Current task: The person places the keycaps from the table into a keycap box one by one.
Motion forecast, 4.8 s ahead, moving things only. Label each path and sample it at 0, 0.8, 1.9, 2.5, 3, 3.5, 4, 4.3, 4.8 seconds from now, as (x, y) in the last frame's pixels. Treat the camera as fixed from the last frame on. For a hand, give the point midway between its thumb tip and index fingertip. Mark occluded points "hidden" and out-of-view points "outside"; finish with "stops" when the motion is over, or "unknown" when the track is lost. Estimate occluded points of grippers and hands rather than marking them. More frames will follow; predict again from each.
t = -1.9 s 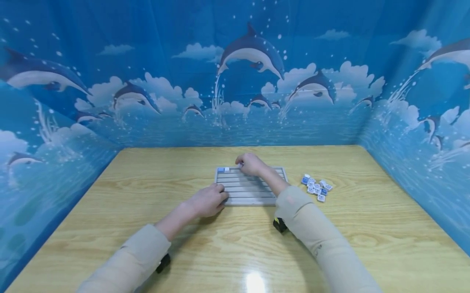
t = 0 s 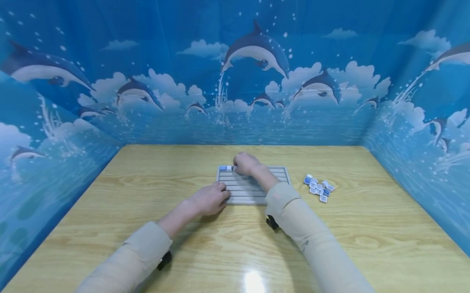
right hand: (235, 169) (233, 169) (240, 167) (263, 167) (294, 175) (304, 181) stops

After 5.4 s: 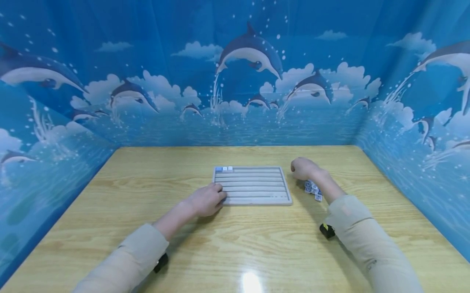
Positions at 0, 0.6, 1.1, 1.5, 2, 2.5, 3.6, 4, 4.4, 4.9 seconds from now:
blue keycap: hidden (288, 168) (281, 166) (274, 164) (262, 163) (245, 162) (236, 168) stops
right hand: (297, 174) (285, 169) (278, 167) (272, 166) (260, 163) (242, 163) (236, 170) stops

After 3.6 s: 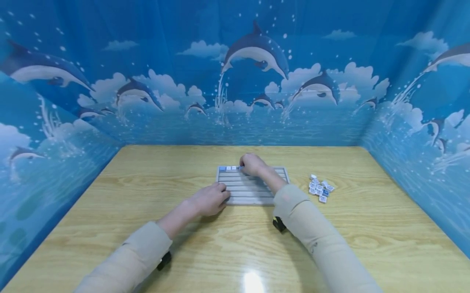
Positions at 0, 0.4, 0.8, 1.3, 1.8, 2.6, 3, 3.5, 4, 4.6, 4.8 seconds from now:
white keycap: (314, 177) (314, 177) (314, 177) (314, 177) (314, 177) (314, 177) (314, 177) (314, 177) (309, 173) (305, 169) (303, 168)
right hand: (240, 169) (240, 169) (240, 169) (239, 170) (239, 169) (255, 167) (279, 167) (303, 172) (313, 176) (306, 168) (302, 167)

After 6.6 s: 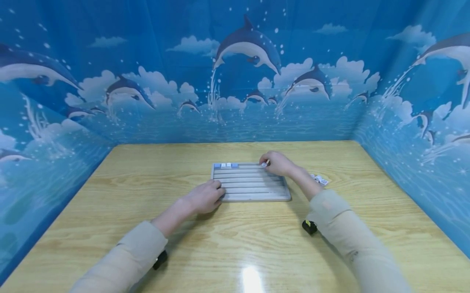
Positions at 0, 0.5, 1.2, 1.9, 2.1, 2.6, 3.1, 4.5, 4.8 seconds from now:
white keycap: (264, 164) (256, 161) (246, 160) (243, 164) stops
right hand: (262, 165) (253, 162) (244, 161) (242, 164) stops

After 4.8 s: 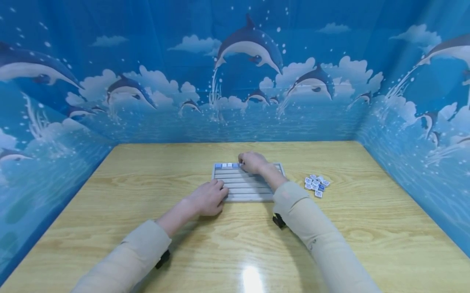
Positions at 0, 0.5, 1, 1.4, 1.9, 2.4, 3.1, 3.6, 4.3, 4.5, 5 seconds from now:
white keycap: (308, 181) (308, 181) (308, 181) (308, 181) hidden hidden (299, 169) (293, 166) (283, 165) (278, 164) (263, 162)
right hand: (239, 165) (246, 164) (269, 164) (295, 172) (303, 181) (305, 181) (295, 167) (290, 166) (281, 166) (277, 166) (261, 162)

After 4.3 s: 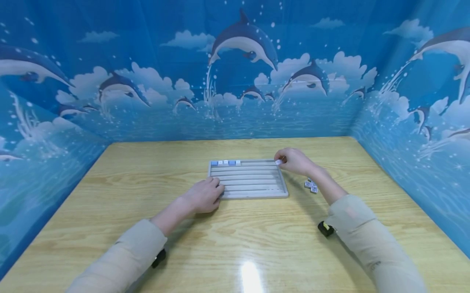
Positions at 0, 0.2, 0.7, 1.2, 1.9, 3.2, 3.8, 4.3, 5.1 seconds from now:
white keycap: (278, 162) (274, 161) (258, 159) (249, 157) (244, 163) stops
right hand: (277, 163) (273, 163) (256, 159) (246, 158) (244, 163) (243, 164) (242, 164) (261, 158) (304, 169)

